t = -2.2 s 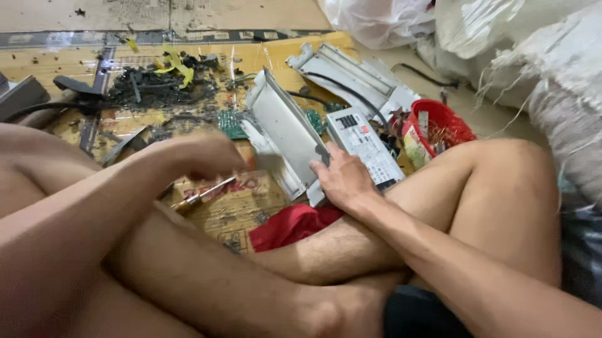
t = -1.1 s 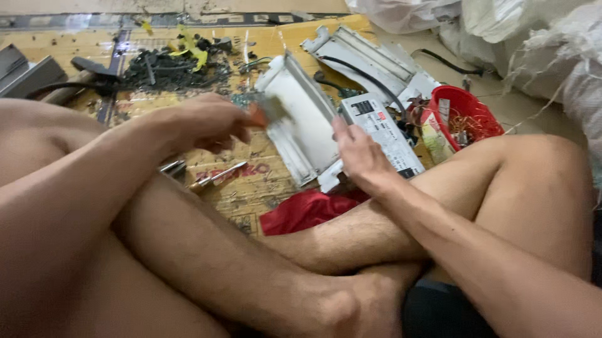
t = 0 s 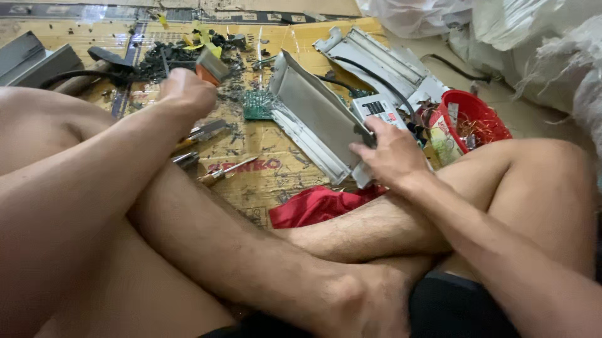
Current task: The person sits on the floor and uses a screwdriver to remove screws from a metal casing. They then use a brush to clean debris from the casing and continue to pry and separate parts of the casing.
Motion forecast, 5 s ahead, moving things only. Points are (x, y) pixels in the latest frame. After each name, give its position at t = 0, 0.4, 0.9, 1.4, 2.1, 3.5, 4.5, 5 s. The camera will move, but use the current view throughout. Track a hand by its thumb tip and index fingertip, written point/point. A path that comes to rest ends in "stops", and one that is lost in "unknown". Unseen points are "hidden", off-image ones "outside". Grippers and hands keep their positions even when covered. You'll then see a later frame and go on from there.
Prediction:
orange-handled paintbrush: (204, 75) (205, 94) stops
wooden-handled screwdriver: (222, 172) (224, 172) (244, 197) stops
yellow-handled knife: (193, 138) (193, 138) (193, 138) (193, 138) (256, 109) (267, 120) (246, 103) (252, 104)
left hand: (210, 85)/(206, 102) (220, 177)/(223, 169) (237, 150)/(232, 151) (195, 134)/(189, 128) (263, 115)/(249, 122) (271, 128)/(264, 136) (280, 114)/(267, 121) (286, 121)/(268, 124)
right hand: (348, 152)/(353, 145) (353, 154)/(364, 145) (360, 152)/(366, 149) (361, 152)/(364, 153) (355, 152)/(362, 151) (351, 151)/(359, 151) stops

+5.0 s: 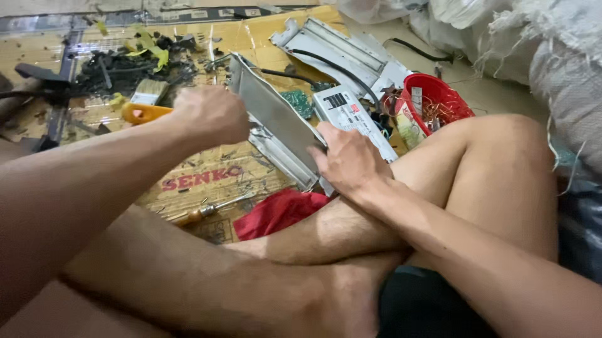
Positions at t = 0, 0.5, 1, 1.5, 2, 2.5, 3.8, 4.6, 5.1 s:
yellow-handled knife: (174, 116) (195, 128) (172, 116) (176, 123) (179, 123) (189, 141) (104, 147) (136, 146) (163, 164)
left hand: (240, 124)/(224, 129) (241, 125)/(215, 135) (231, 130)/(210, 135) (237, 127)/(216, 129) (244, 123)/(222, 132) (243, 129)/(224, 147) (187, 129)/(171, 145) (204, 119)/(187, 137) (239, 151)/(231, 163)
right hand: (311, 149)/(317, 150) (313, 153)/(321, 149) (310, 150)/(320, 147) (312, 149)/(319, 145) (312, 147)/(319, 143) (312, 147)/(322, 143) stops

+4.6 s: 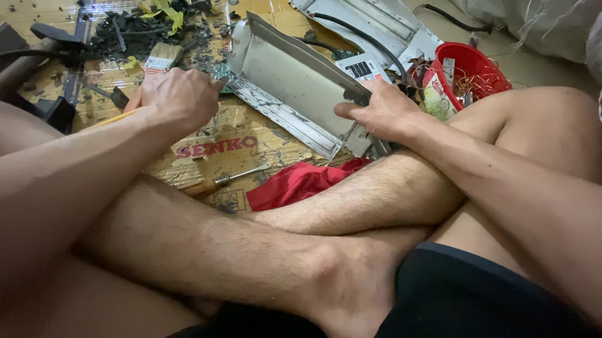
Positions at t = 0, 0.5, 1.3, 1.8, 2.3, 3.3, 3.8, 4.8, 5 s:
yellow-handled knife: (150, 109) (178, 127) (146, 111) (149, 117) (147, 112) (135, 118) (143, 112) (140, 104) (162, 128)
left hand: (219, 83)/(202, 102) (256, 117)/(247, 130) (217, 98)/(201, 107) (220, 106)/(208, 117) (210, 97)/(201, 113) (205, 101)/(190, 113) (212, 97)/(195, 108) (207, 98)/(197, 108) (240, 110)/(228, 129)
right hand: (334, 109)/(351, 114) (333, 108)/(347, 113) (327, 105)/(340, 109) (329, 104)/(339, 108) (332, 107)/(342, 110) (325, 108)/(342, 111) (322, 107)/(341, 111) (327, 107)/(343, 110) (331, 103)/(344, 111)

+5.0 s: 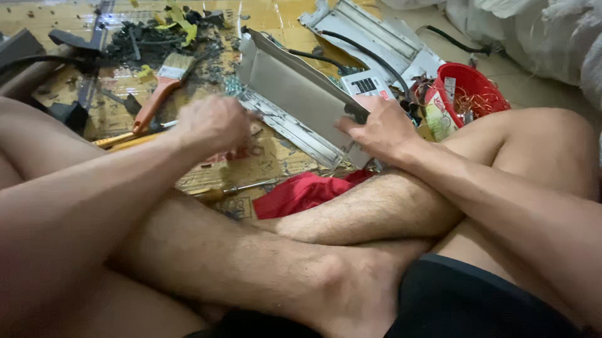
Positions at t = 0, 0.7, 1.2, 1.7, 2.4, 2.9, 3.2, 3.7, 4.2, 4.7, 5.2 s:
yellow-handled knife: (174, 135) (178, 130) (169, 115) (173, 113) (175, 111) (179, 123) (172, 113) (173, 119) (173, 117) (169, 120) (165, 115)
left hand: (250, 121)/(237, 138) (248, 118)/(239, 129) (233, 106)/(220, 116) (233, 112)/(232, 125) (231, 106)/(229, 118) (243, 114)/(235, 126) (236, 105)/(224, 112) (225, 109)/(215, 119) (229, 104)/(213, 116) (233, 103)/(216, 115) (218, 100)/(213, 112)

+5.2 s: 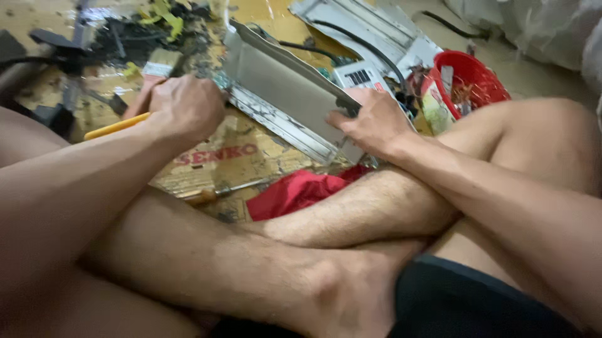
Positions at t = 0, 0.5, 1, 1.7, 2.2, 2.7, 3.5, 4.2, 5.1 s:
open silver metal casing: (290, 94) (288, 94) (282, 94) (282, 109) (277, 118) (284, 107) (299, 110) (296, 54) (333, 99)
yellow-handled knife: (152, 115) (141, 112) (138, 121) (122, 117) (132, 105) (101, 114) (146, 113) (137, 118) (154, 123)
left hand: (207, 98)/(202, 111) (209, 105)/(195, 114) (216, 102)/(205, 106) (197, 94)/(190, 115) (198, 101)/(190, 114) (192, 101)/(178, 114) (207, 89)/(206, 96) (204, 88)/(201, 97) (218, 106)/(209, 119)
right hand: (329, 125)/(337, 125) (325, 115)/(339, 117) (322, 107)/(337, 117) (322, 119)/(334, 129) (321, 120)/(340, 128) (340, 105)/(348, 95) (257, 135)/(246, 143) (288, 86)/(281, 98) (308, 105)/(296, 122)

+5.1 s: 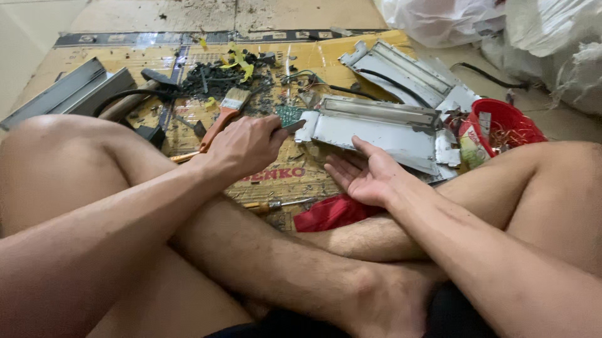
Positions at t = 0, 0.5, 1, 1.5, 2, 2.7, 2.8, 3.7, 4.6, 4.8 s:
open silver metal casing: (376, 134) (382, 142) (363, 142) (362, 135) (360, 139) (359, 138) (359, 137) (357, 139) (356, 137) (355, 134)
yellow-handled knife: (235, 144) (228, 148) (227, 155) (234, 158) (233, 164) (229, 160) (231, 155) (233, 141) (231, 146) (228, 150)
left hand: (285, 134)/(275, 144) (281, 138)/(272, 150) (286, 161)/(278, 167) (295, 161)/(286, 171) (299, 160)/(284, 179) (301, 167)/(280, 176) (303, 161)/(279, 175) (302, 171)/(276, 171) (299, 168)/(279, 168) (301, 165)/(276, 172)
right hand: (355, 138)/(342, 152) (351, 155)/(341, 158) (336, 161)/(332, 166) (336, 157)/(334, 167) stops

